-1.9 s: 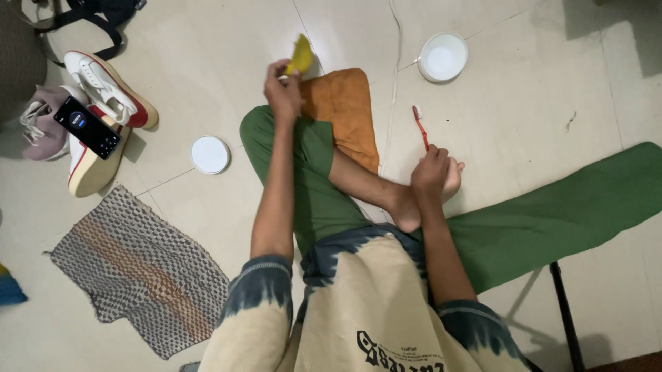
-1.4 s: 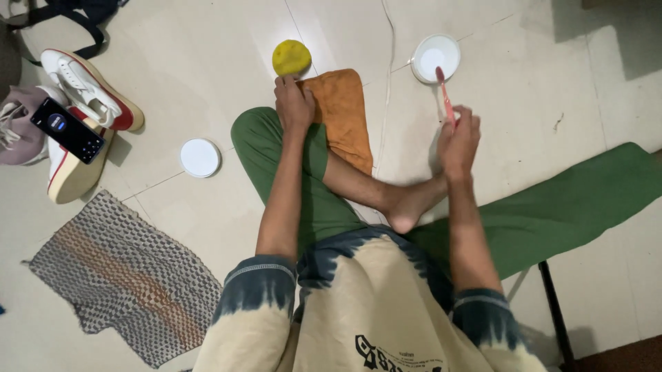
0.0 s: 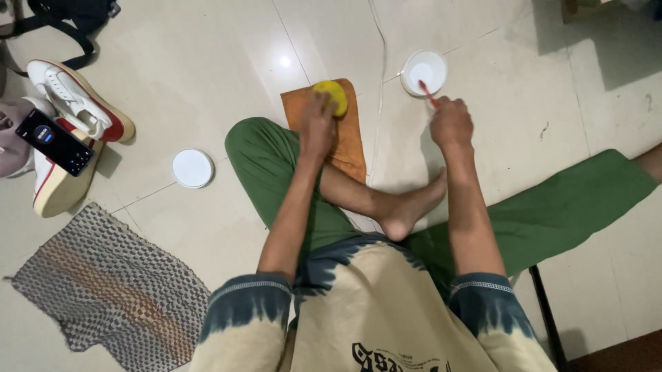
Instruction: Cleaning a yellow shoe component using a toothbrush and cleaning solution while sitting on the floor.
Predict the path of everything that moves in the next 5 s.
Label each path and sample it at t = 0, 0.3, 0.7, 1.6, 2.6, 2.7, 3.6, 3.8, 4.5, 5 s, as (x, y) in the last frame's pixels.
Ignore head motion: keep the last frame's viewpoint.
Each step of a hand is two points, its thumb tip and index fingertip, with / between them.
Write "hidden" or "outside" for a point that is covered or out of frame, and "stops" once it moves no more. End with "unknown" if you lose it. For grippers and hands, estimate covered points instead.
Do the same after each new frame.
red toothbrush: (432, 99) (432, 101) (424, 104) (433, 98) (395, 152) (395, 151) (391, 157) (387, 158) (385, 152) (385, 142)
left hand: (329, 114)/(335, 103) (349, 129)/(348, 117) (343, 123)/(344, 106) (343, 124)/(343, 105) (377, 135)/(377, 106) (376, 138)/(377, 105) (375, 151)/(376, 113) (374, 151)/(376, 110) (373, 152)/(375, 105) (372, 152)/(376, 103)
right hand: (443, 113)/(439, 106) (442, 117)/(438, 110) (438, 121)/(432, 113) (444, 118)/(439, 108) (399, 162)/(400, 155) (398, 160)/(399, 153) (395, 165)/(396, 159) (392, 167)/(391, 160) (389, 161)/(389, 158) (390, 151)/(391, 151)

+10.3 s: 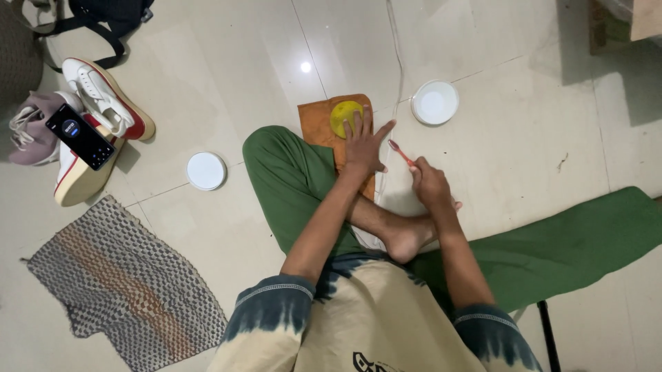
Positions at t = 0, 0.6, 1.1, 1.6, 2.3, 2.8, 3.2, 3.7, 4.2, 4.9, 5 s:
red toothbrush: (407, 159) (399, 164) (398, 175) (399, 176) (400, 174) (391, 174) (397, 155) (397, 172) (396, 174) (399, 155) (396, 158)
right hand: (411, 167)/(412, 171) (400, 175)/(402, 175) (398, 184)/(402, 178) (400, 186)/(403, 180) (401, 185)/(405, 176) (393, 185)/(397, 176) (397, 166)/(400, 159) (399, 183)/(402, 176) (396, 186)/(400, 178) (401, 168)/(402, 161) (397, 172)/(401, 165)

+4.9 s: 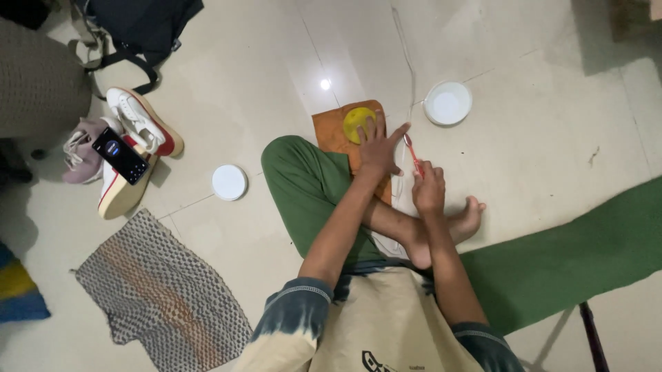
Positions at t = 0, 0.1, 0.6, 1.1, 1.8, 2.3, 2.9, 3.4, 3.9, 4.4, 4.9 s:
red toothbrush: (415, 158) (412, 162) (415, 162) (415, 168) (416, 167) (412, 168) (415, 171) (418, 161) (417, 157) stops

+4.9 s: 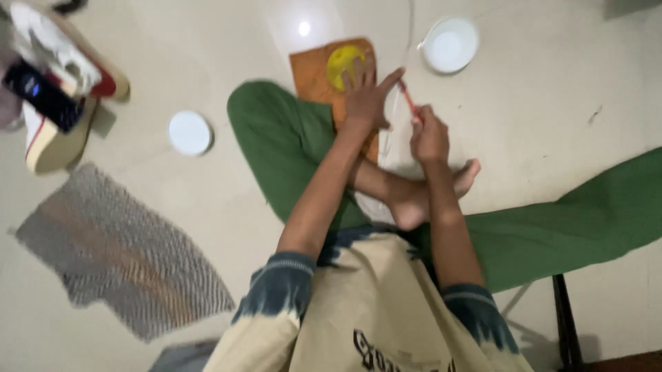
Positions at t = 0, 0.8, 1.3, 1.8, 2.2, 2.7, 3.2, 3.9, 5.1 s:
red toothbrush: (412, 106) (407, 122) (406, 119) (416, 106) (415, 124) (415, 114) (413, 114) (403, 131) (399, 123)
right hand: (419, 120)/(415, 114) (413, 137)/(410, 129) (410, 133)/(411, 126) (425, 114)/(425, 114) (424, 130)/(424, 131) (424, 123)/(425, 122) (423, 121)/(421, 122) (409, 143)/(411, 142) (403, 138)/(402, 138)

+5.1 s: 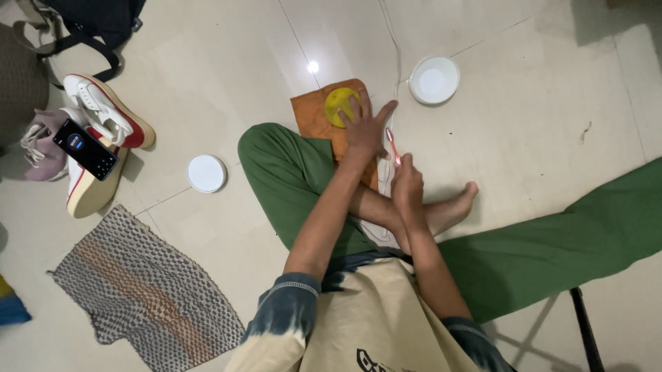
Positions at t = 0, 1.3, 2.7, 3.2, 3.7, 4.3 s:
red toothbrush: (395, 152) (404, 145) (401, 154) (406, 134) (406, 145) (406, 141)
right hand: (400, 166)/(400, 166) (409, 151)/(411, 153) (407, 163)/(408, 161) (413, 143)/(414, 143) (412, 153)/(413, 154) (411, 146)/(414, 149)

